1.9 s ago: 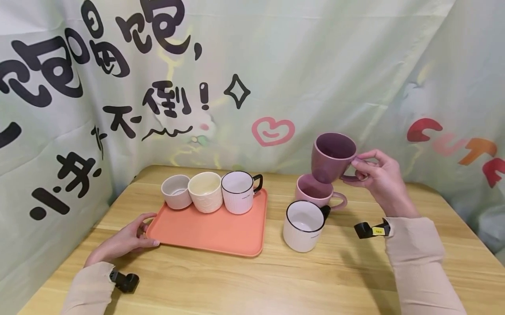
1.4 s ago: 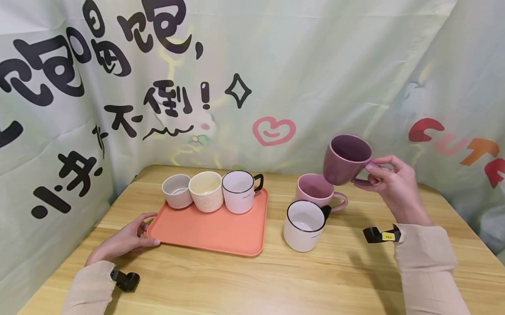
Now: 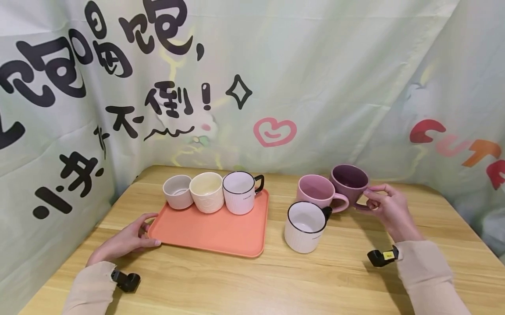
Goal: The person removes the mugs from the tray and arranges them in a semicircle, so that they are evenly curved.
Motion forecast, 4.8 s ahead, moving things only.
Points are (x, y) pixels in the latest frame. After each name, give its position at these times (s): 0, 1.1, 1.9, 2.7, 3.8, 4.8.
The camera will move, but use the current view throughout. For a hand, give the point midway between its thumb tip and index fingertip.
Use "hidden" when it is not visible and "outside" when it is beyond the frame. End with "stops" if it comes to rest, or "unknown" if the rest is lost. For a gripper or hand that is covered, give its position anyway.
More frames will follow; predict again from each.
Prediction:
right hand: (372, 191) (370, 193) (381, 181) (341, 140) (284, 150) (261, 164)

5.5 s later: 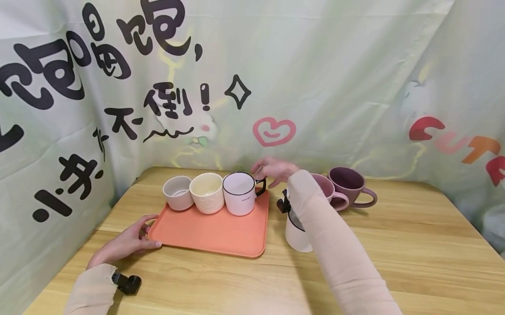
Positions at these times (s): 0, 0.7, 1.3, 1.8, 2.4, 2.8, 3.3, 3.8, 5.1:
white mug with black rim and small lettering: (239, 193) (239, 196) (240, 181) (243, 168) (256, 162) (264, 159) (281, 158) (298, 158) (348, 159)
right hand: (257, 177) (258, 187) (259, 172) (264, 159) (279, 156) (289, 154) (305, 154) (324, 156) (379, 160)

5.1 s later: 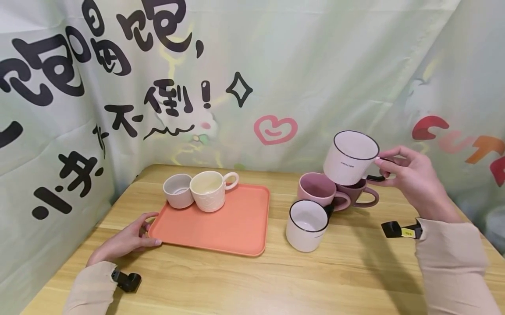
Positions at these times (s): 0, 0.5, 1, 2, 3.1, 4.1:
white mug with black rim and small lettering: (350, 158) (366, 162) (378, 169) (399, 170) (392, 187) (381, 195)
right hand: (383, 160) (398, 165) (413, 174) (429, 179) (413, 194) (403, 203)

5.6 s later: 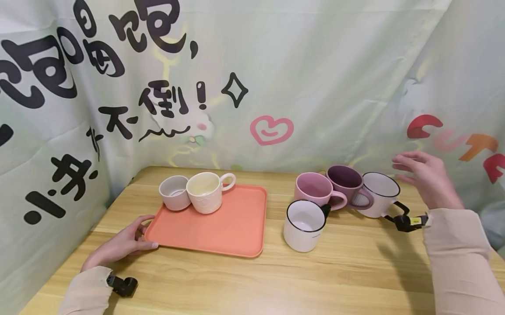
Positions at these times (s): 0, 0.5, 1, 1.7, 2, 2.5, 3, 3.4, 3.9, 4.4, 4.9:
right hand: (397, 157) (357, 142) (325, 136) (293, 140) (279, 142) (262, 149) (246, 157) (236, 164) (227, 172) (228, 183) (227, 187)

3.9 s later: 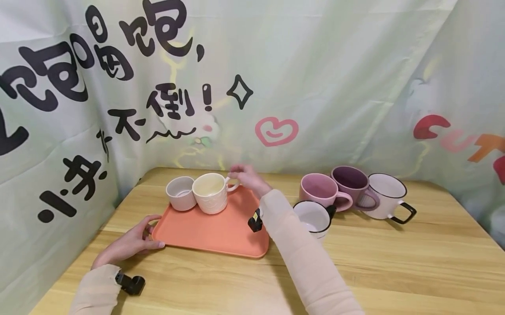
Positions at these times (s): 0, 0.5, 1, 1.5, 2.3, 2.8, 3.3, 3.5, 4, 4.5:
cream textured mug: (211, 193) (212, 190) (212, 187) (215, 186) (220, 175) (222, 169) (229, 162) (233, 160) (244, 160) (257, 160)
right hand: (232, 173) (232, 184) (232, 188) (232, 187) (239, 176) (242, 170) (251, 163) (255, 162) (268, 163) (283, 164)

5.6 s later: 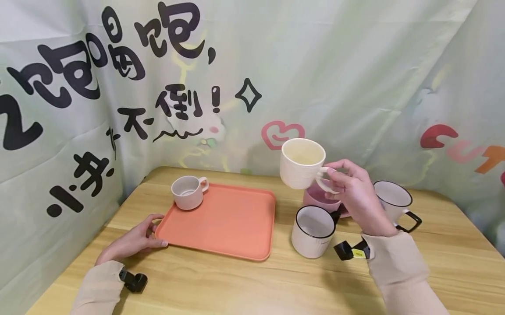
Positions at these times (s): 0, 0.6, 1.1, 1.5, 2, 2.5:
cream textured mug: (301, 164) (329, 163) (350, 164) (366, 168) (389, 173) (419, 179)
right hand: (330, 169) (360, 171) (383, 174) (402, 179) (429, 184) (460, 192)

